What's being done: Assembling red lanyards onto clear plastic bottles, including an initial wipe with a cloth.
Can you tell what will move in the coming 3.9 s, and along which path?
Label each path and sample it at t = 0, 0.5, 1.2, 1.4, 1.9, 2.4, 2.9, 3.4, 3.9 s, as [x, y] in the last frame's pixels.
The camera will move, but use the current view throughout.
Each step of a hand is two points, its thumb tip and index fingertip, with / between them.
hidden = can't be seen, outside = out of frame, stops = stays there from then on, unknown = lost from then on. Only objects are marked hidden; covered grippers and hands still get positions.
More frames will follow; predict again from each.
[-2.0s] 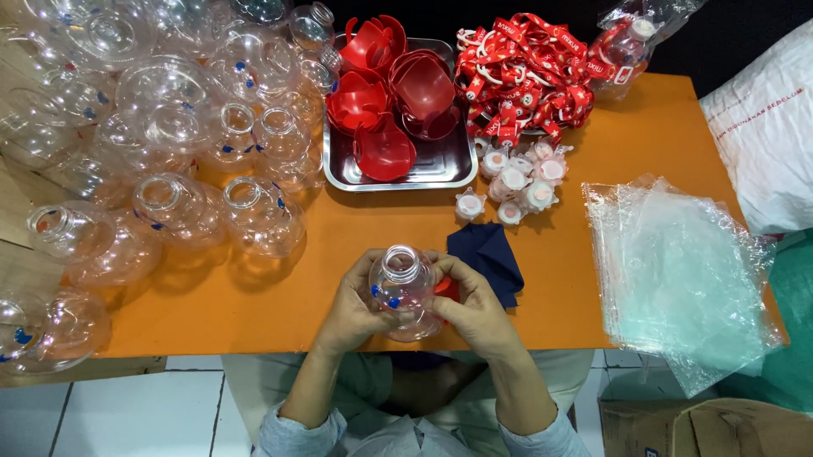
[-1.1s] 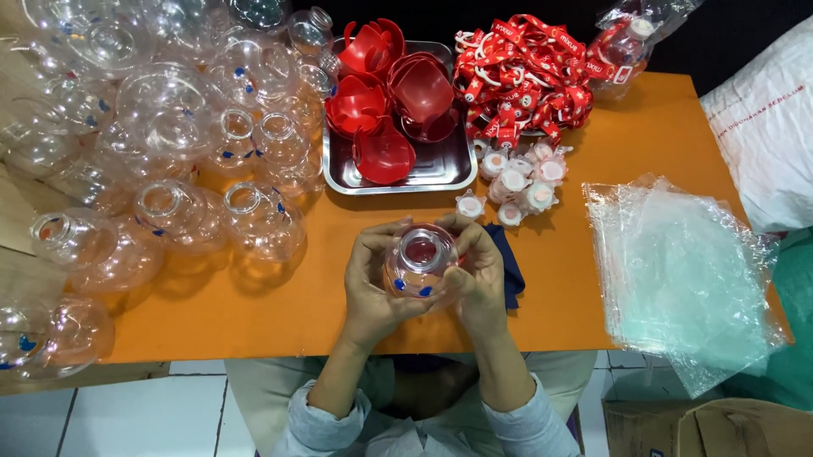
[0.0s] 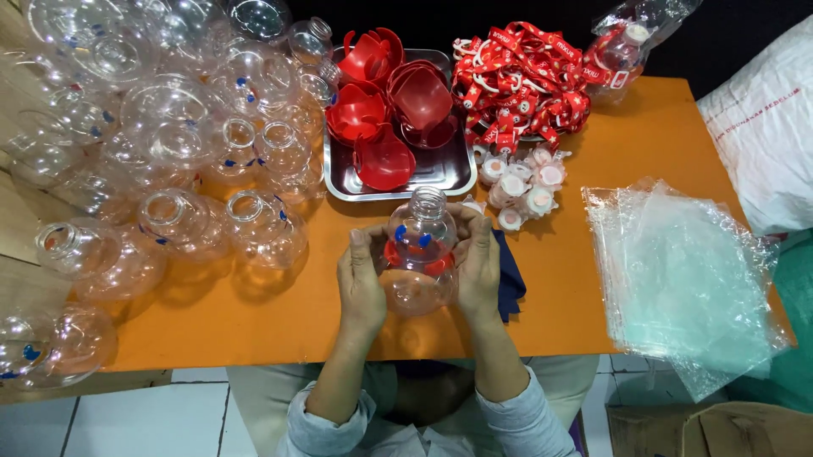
clear plastic snowman bottle: [418, 255] [416, 256] [410, 253] [407, 253] [399, 238] [398, 234] stops
red plastic cape piece: [418, 253] [416, 254] [410, 252] [407, 250] [399, 233] [398, 226] stops
left hand: [349, 234]/[399, 229] [354, 232]/[400, 224] [342, 238]/[381, 222] [341, 236]/[375, 219] [346, 230]/[378, 209] [350, 234]/[365, 206] [368, 247]/[359, 214] [417, 276]/[368, 209] [399, 270]/[356, 210]
right hand: [492, 219]/[445, 206] [502, 222]/[462, 210] [492, 223]/[438, 234] [478, 230]/[428, 238] [386, 287]/[414, 211] [389, 276]/[414, 208] [404, 276]/[425, 209] [404, 272]/[421, 216] [424, 263]/[429, 220]

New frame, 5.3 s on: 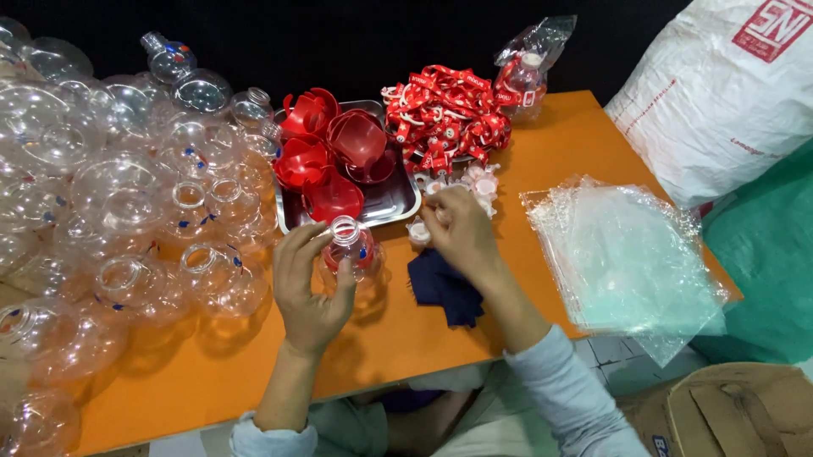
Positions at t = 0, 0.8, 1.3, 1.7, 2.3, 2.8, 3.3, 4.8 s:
red lanyard with white ring: hidden [437, 115] [480, 23] [534, 9] [375, 287] [387, 273] [370, 269] [362, 200]
left hand: [347, 259]/[333, 235] [353, 154]/[346, 139] [367, 127]/[360, 111] [401, 78]/[394, 58] [348, 192]/[365, 208] [351, 200]/[365, 212] [357, 205]/[365, 209] [228, 158]/[238, 131]
right hand: [424, 210]/[426, 204] [420, 118]/[422, 117] outside outside [426, 194]/[424, 220] [433, 236]/[438, 208] [430, 224]/[416, 163] [474, 214]/[449, 215]

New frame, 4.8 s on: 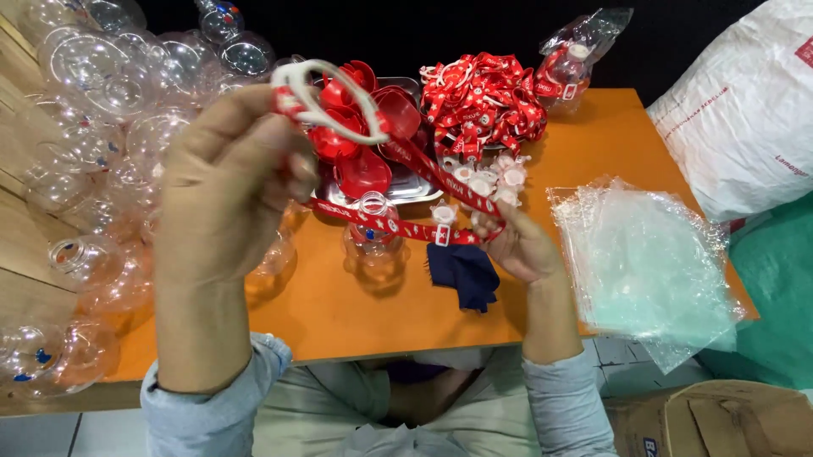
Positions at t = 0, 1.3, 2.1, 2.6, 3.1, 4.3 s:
red lanyard with white ring: [396, 178] [447, 235] [456, 183] [441, 200] [399, 220] [409, 216]
left hand: [291, 128]/[302, 104] [363, 233]/[387, 215] [294, 222]/[288, 223] [354, 285]/[353, 278] [367, 165]/[377, 188] [343, 162]/[361, 173]
right hand: [499, 203]/[474, 201] [552, 182]/[504, 198] [655, 94]/[638, 97] [526, 82]/[512, 99] [421, 160]/[387, 164] [469, 203]/[461, 149]

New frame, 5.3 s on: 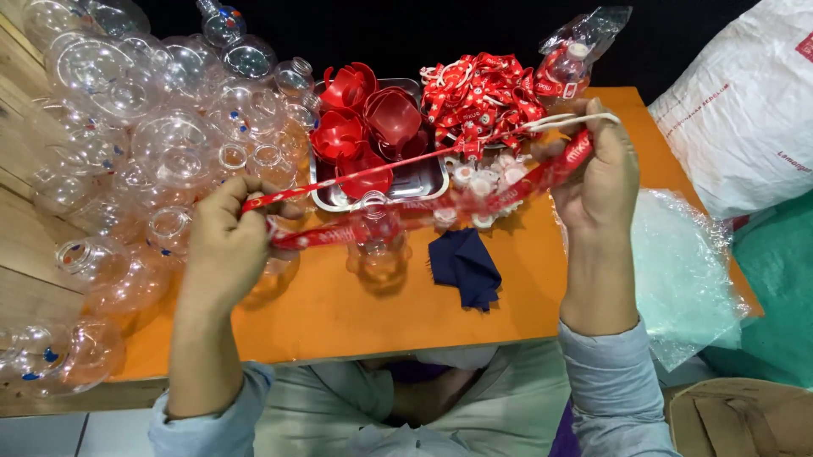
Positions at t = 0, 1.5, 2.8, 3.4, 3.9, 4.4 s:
red lanyard with white ring: [426, 188] [404, 197] [386, 179] [380, 254] [425, 242] [408, 213]
left hand: [258, 208]/[281, 198] [374, 127]/[414, 87] [347, 51]/[361, 52] [271, 262]/[285, 237] [329, 317]/[333, 308] [356, 306]/[342, 285]
right hand: [593, 106]/[575, 107] [463, 227]/[441, 227] [468, 243]/[464, 244] [523, 203]/[510, 206] [521, 146]/[517, 147] [433, 131]/[429, 134]

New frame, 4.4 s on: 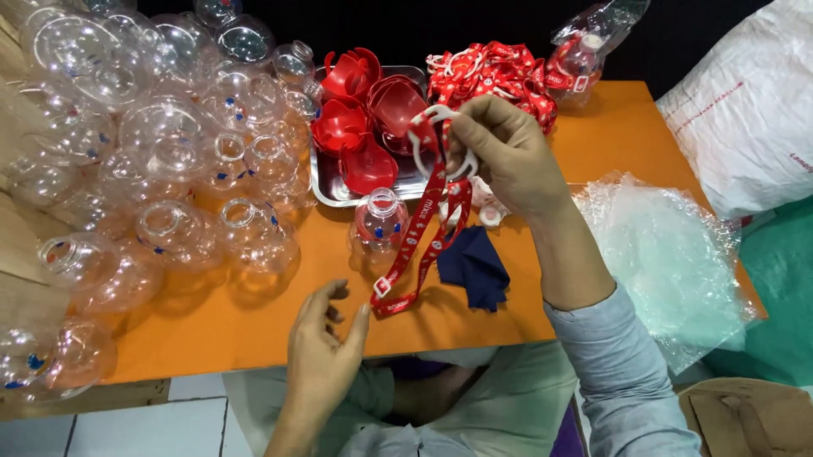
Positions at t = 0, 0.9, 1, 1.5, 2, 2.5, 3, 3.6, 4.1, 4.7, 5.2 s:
red lanyard with white ring: [428, 213] [404, 238] [395, 246] [393, 244] [385, 249] [392, 247] [399, 208] [402, 214] [396, 207] [390, 176] [400, 200]
left hand: [365, 307]/[349, 284] [411, 217]/[397, 216] [404, 212]/[402, 214] [384, 204]/[382, 212] [377, 217]/[375, 218] [375, 223]/[375, 225] [392, 173]/[404, 145] [379, 168]/[393, 147] [368, 165]/[389, 147] [316, 117]/[309, 85] [387, 170]/[397, 148]
right hand: [459, 125]/[454, 128] [401, 167]/[402, 174] [398, 169]/[399, 177] [419, 198]/[404, 223] [413, 202]/[413, 195] [426, 209]/[422, 206] [415, 191]/[423, 158] [419, 167]/[423, 163] [429, 187]/[420, 185] [462, 192]/[462, 210] [454, 197]/[428, 164]

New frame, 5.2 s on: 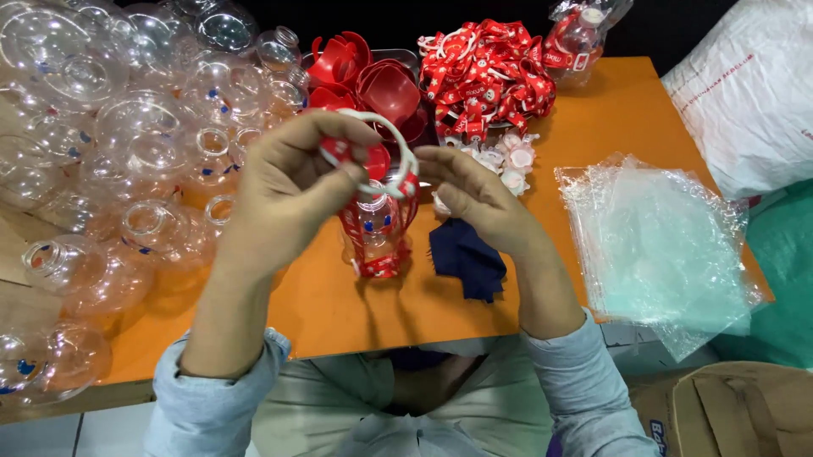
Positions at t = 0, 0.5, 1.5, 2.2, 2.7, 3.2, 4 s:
red lanyard with white ring: [379, 197] [401, 251] [391, 257] [397, 261] [392, 255] [399, 258] [403, 258]
left hand: [364, 165]/[373, 141] [383, 231]/[381, 187] [360, 228]/[357, 225] [362, 228]/[373, 228] [351, 196]/[356, 214] [350, 195]/[354, 197] [346, 199]/[347, 213]
right hand: [440, 189]/[415, 155] [431, 195]/[419, 196] [384, 203]/[399, 215] [412, 193]/[423, 220] [386, 183]/[386, 190] [389, 181]/[389, 188] [393, 189]/[396, 198]

